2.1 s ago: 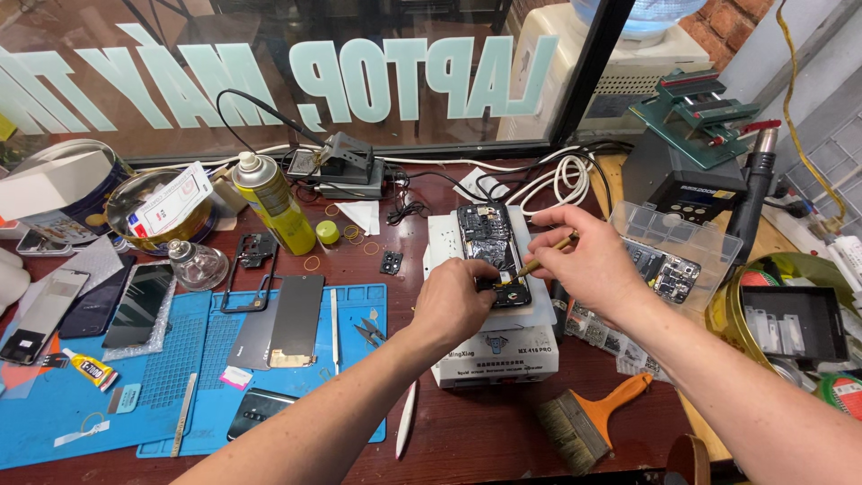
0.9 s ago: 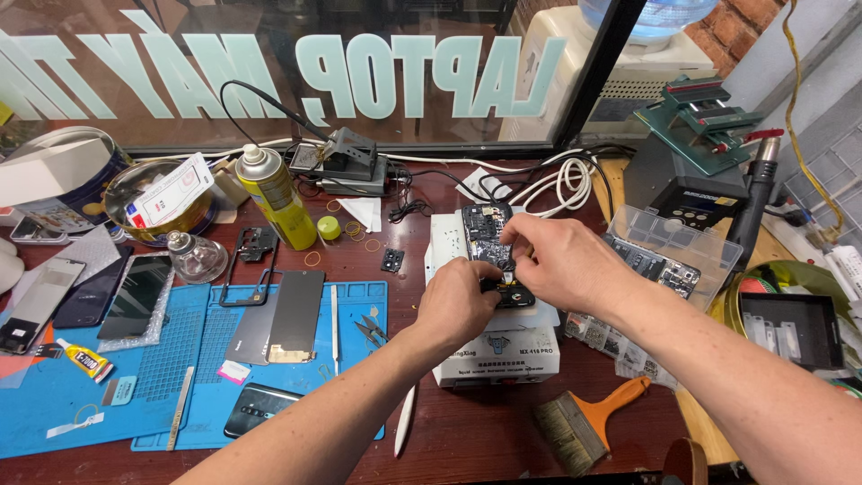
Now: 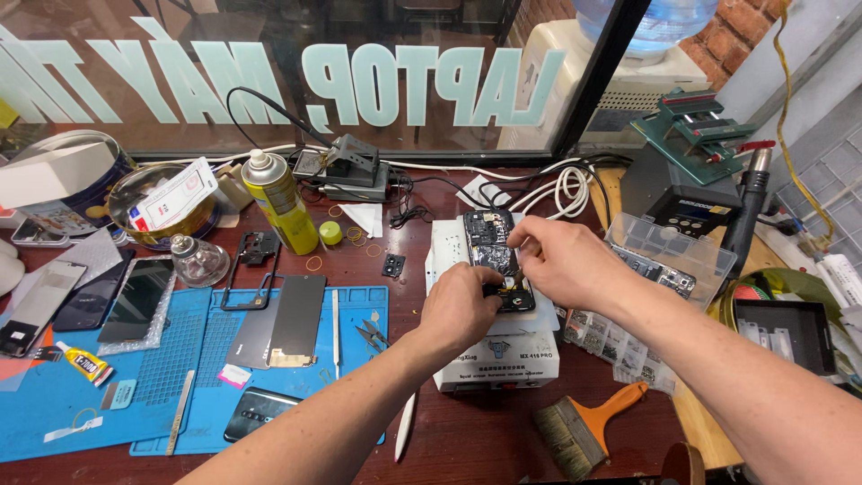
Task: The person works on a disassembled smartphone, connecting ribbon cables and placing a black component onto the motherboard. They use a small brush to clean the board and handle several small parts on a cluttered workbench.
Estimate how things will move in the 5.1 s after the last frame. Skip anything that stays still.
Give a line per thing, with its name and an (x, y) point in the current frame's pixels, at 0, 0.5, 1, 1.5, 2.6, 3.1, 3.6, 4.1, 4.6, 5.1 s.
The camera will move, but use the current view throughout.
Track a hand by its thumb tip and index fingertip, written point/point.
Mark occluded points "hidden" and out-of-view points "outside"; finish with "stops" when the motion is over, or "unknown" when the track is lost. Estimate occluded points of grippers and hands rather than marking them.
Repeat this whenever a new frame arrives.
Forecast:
gold precision screwdriver: (520, 263) (518, 259) (516, 255) (552, 242) (554, 250) (556, 249) (556, 251) (554, 251) (555, 251) (573, 239)
left hand: (497, 304)/(498, 283) (492, 304)/(496, 287) (498, 303)/(499, 284) (507, 265)/(519, 256) (500, 260)/(500, 267) (507, 256)/(503, 268) (503, 256)/(500, 266) (504, 258)/(502, 269) (505, 260)/(504, 272) (504, 250)/(503, 272)
right hand: (518, 253)/(511, 241) (509, 251)/(495, 229) (509, 259)/(513, 255) (546, 241)/(541, 243) (546, 247)/(542, 246) (551, 245)/(546, 246) (549, 247)/(542, 249) (548, 248)/(540, 250) (547, 249)/(540, 250) (569, 236)/(560, 241)

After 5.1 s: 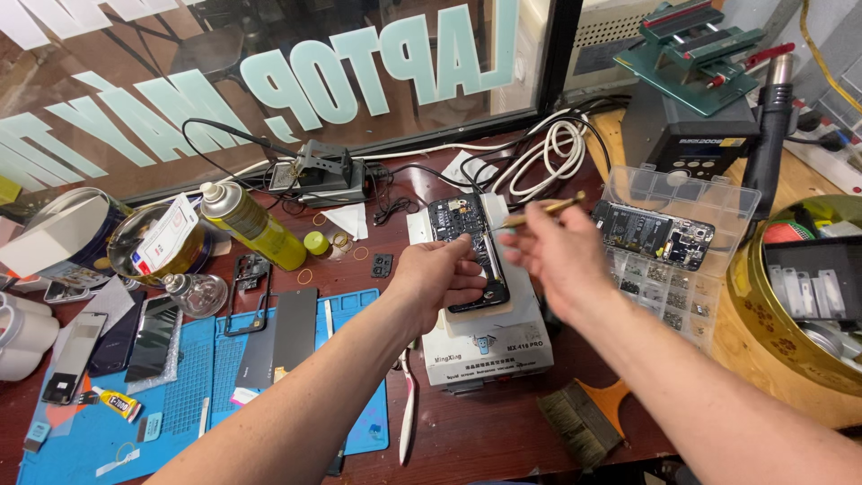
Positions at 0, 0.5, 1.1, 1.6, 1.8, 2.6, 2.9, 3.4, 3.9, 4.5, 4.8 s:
gold precision screwdriver: (541, 212) (613, 275) (616, 282) (631, 285) (633, 285) (635, 278) (638, 275) (582, 154) (468, 123) (452, 91) (447, 101)
bunch of tiny screws: hidden hidden hidden hidden hidden hidden hidden hidden (428, 178) (404, 176) (412, 187)
left hand: (466, 237)/(471, 260) (470, 243)/(476, 259) (474, 248)/(476, 259) (474, 252)/(476, 261) (473, 251)/(475, 261) (430, 251)/(434, 258) (433, 243)/(441, 252) (389, 167)/(419, 175) (395, 150)/(439, 144) (367, 162)/(413, 131) (353, 163)/(422, 144)
right hand: (534, 210)/(529, 216) (600, 278)/(603, 277) (608, 281)/(611, 289) (627, 281)/(630, 290) (626, 279)/(630, 288) (625, 277)/(628, 285) (626, 273)/(630, 282) (576, 146)/(581, 155) (454, 125)/(455, 127) (437, 93)/(453, 57) (429, 106)/(454, 40)

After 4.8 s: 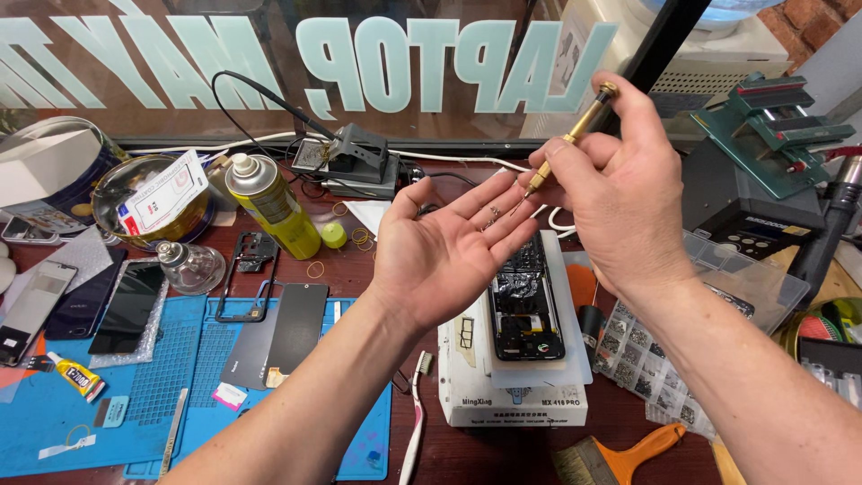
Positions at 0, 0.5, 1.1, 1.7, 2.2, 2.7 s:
gold precision screwdriver: (570, 139) (552, 145) (568, 149) (588, 151) (591, 153) (581, 160)
bunch of tiny screws: (492, 217) (502, 221) (502, 224) hidden hidden (508, 226)
left hand: (432, 177)/(512, 172) (440, 177)/(529, 177) (445, 176)/(536, 178) (503, 199)/(526, 201) (508, 218)/(522, 202) (448, 182)/(532, 189)
right hand: (554, 142)/(593, 72) (534, 151)/(590, 64) (553, 156)/(605, 71) (572, 152)/(631, 81) (573, 155)/(634, 83) (561, 168)/(614, 98)

